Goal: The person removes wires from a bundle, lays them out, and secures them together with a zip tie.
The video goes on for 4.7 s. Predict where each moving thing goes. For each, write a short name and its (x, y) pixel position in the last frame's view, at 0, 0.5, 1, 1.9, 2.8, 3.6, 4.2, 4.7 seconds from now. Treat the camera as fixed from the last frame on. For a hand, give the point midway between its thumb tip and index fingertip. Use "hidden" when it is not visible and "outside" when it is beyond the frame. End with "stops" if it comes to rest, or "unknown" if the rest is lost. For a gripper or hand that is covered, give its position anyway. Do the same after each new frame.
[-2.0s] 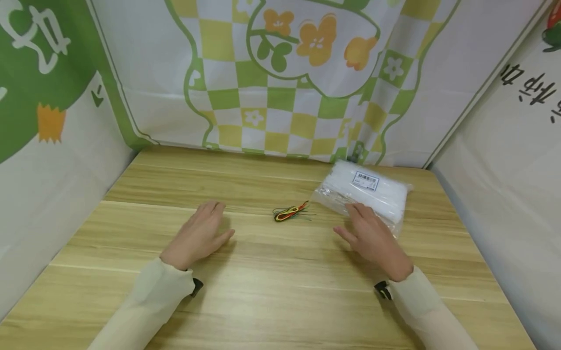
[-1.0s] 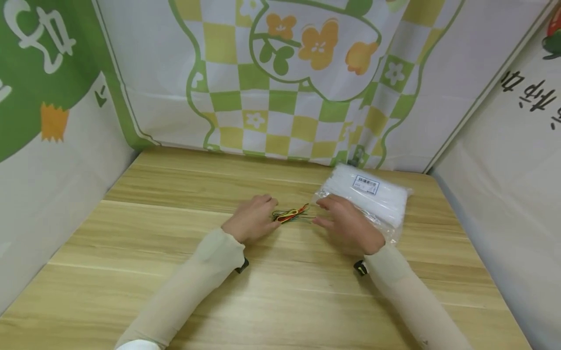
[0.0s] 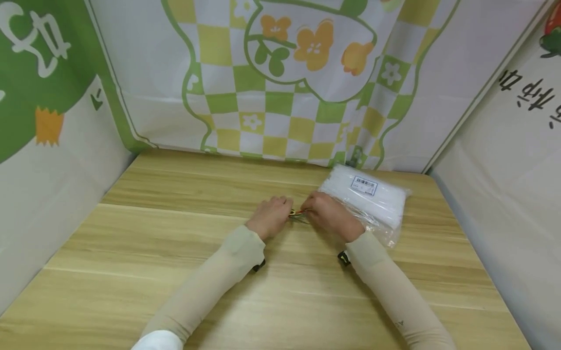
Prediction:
bundle of colored wires: (295, 212) (297, 210) (293, 214) (286, 214) (255, 211) (233, 208) (225, 210) (219, 208)
black wire: hidden hidden hidden hidden (289, 214) (286, 214) (282, 215) (276, 213)
left hand: (282, 212) (282, 215) (276, 221) (278, 224) (245, 221) (227, 218) (218, 218) (212, 213)
right hand: (296, 211) (295, 210) (290, 213) (285, 215) (315, 215) (331, 214) stops

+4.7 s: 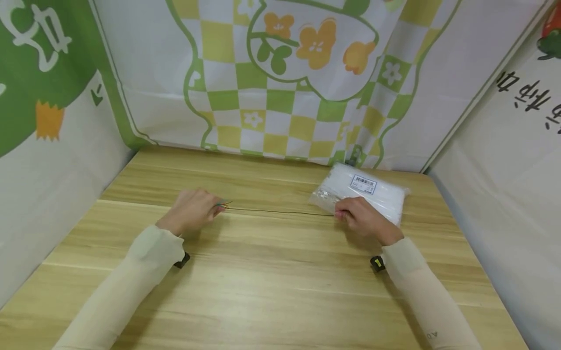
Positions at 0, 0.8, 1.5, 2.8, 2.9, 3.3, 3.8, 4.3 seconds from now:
bundle of colored wires: (220, 205) (218, 209) (209, 208) (233, 212) (235, 212) (248, 215) (263, 217) (275, 219)
black wire: (277, 211) (274, 217) (267, 219) (273, 210) stops
left hand: (213, 210) (211, 217) (204, 216) (225, 218) (227, 219) (238, 221) (255, 222) (263, 225)
right hand: (334, 214) (319, 219) (319, 219) (314, 211) (313, 211) (305, 212) (289, 211) (279, 217)

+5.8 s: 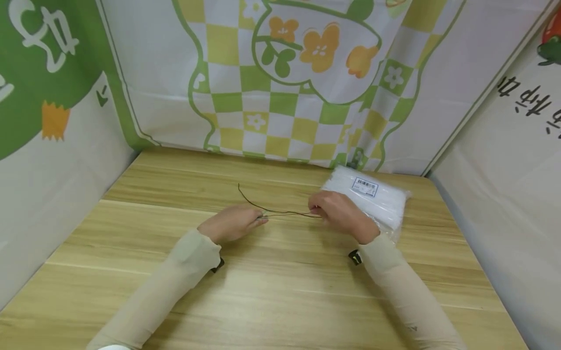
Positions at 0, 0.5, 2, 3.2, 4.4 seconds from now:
bundle of colored wires: (262, 217) (247, 216) (223, 208) (215, 205) (212, 204)
brown wire: (288, 215) (290, 215) (285, 211) (279, 209) (273, 216)
left hand: (257, 224) (247, 220) (225, 208) (215, 208) (214, 205)
right hand: (307, 209) (326, 209) (339, 214) (332, 212) (321, 222)

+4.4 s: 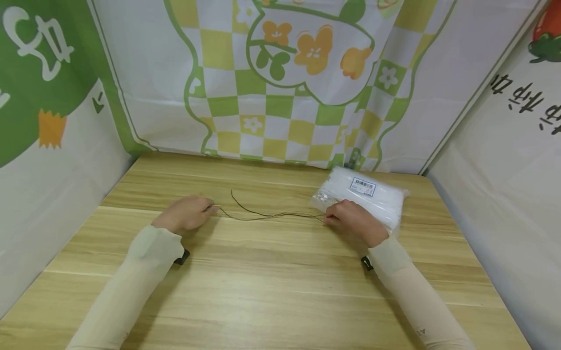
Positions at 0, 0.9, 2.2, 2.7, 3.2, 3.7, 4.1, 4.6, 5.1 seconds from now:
bundle of colored wires: (210, 207) (237, 215) (266, 222) (276, 224) (285, 227) (285, 226) (284, 225) (278, 224) (257, 221)
left hand: (212, 208) (233, 220) (260, 227) (267, 230) (277, 232) (273, 231) (273, 231) (268, 230) (255, 223)
right hand: (319, 222) (312, 221) (293, 220) (286, 220) (281, 223) (284, 223) (284, 222) (287, 223) (317, 214)

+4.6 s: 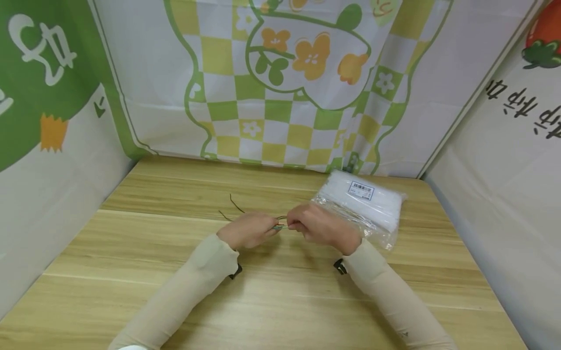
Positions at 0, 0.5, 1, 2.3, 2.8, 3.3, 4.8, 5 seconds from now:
bundle of colored wires: (277, 227) (255, 224) (226, 215) (217, 217) (217, 217) (219, 217) (230, 216) (237, 216)
left hand: (267, 233) (253, 226) (229, 218) (211, 220) (210, 223) (218, 219) (228, 221) (234, 220)
right hand: (285, 226) (316, 217) (323, 217) (328, 219) (321, 221) (316, 225) (320, 221) (319, 220)

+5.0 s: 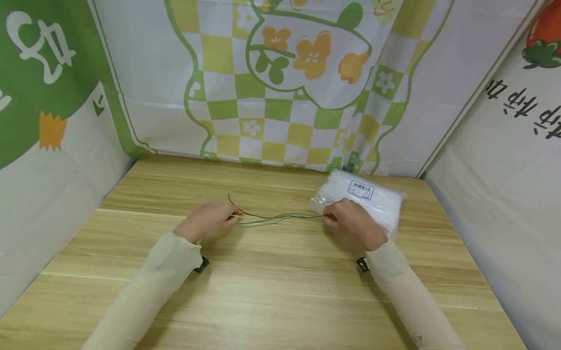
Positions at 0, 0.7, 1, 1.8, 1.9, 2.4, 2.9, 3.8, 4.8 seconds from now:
bundle of colored wires: (237, 216) (253, 216) (262, 217) (279, 222) (280, 222) (283, 226) (270, 221) (235, 216) (228, 215)
left hand: (234, 220) (250, 221) (256, 223) (272, 227) (272, 228) (277, 230) (267, 226) (234, 220) (217, 221)
right hand: (319, 219) (306, 222) (294, 223) (279, 225) (282, 223) (281, 226) (305, 215) (330, 213) (327, 219)

